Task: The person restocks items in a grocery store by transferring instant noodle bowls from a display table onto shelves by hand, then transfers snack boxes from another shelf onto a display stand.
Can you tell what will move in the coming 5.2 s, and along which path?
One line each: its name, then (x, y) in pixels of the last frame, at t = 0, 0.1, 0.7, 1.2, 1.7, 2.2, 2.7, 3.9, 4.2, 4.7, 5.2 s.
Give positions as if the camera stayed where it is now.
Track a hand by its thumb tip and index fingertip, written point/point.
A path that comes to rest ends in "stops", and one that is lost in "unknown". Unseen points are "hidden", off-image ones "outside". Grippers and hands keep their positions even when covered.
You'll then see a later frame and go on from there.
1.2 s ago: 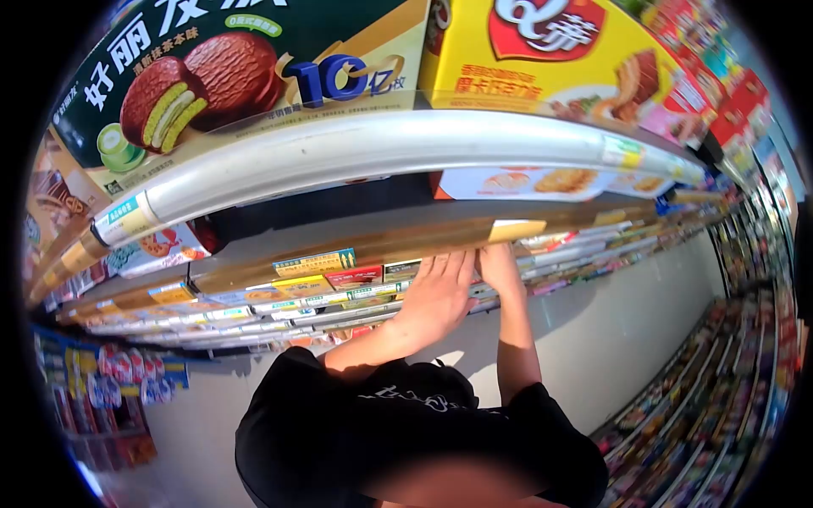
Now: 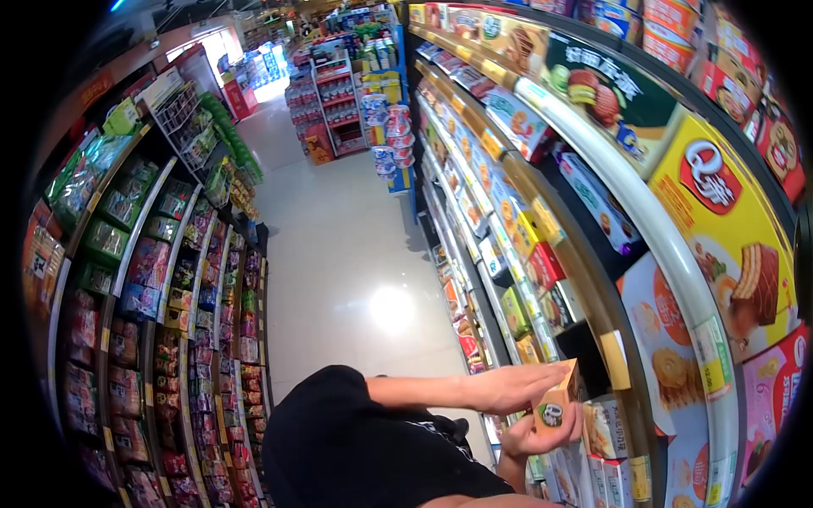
orange Q-brand cake box: (556, 401) (525, 394) (287, 261) (279, 194) (281, 153) (280, 110) (285, 102) (331, 63) (336, 63) stops
left hand: (536, 403)/(565, 375) (509, 399)/(535, 365) (281, 275)/(283, 253) (274, 192)/(274, 193) (277, 151)/(276, 157) (274, 111)/(272, 110) (284, 103)/(282, 110) (327, 65)/(329, 66) (333, 63)/(333, 66) stops
right hand: (538, 419)/(574, 405) (509, 416)/(549, 397) (282, 266)/(291, 239) (278, 186)/(283, 182) (279, 143)/(289, 142) (279, 112)/(289, 106) (287, 96)/(291, 98) (329, 62)/(333, 62) (335, 62)/(338, 63) (337, 67)/(341, 68) (337, 73)/(342, 72)

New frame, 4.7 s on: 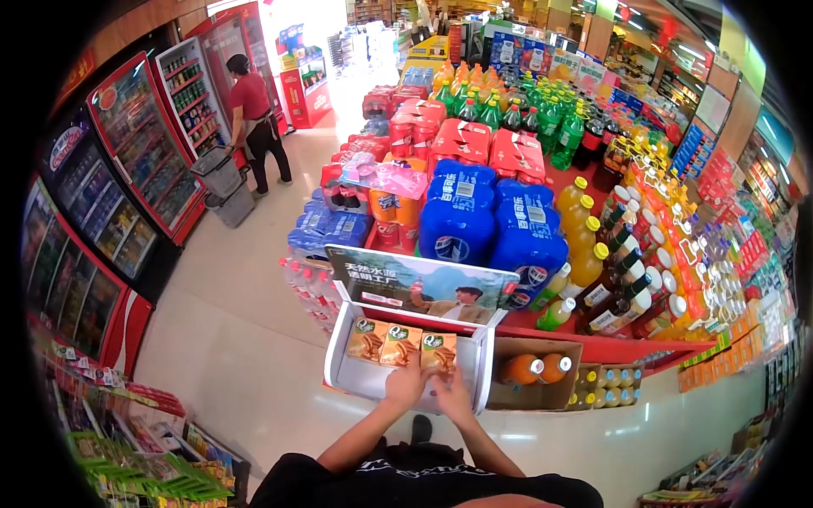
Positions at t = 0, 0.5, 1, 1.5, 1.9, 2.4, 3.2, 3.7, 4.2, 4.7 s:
left hand: (435, 369)/(415, 357) (421, 388)/(414, 372) (321, 492)/(311, 475) outside unknown
right hand: (433, 378)/(446, 365) (426, 381)/(448, 359) (327, 456)/(341, 427) outside unknown

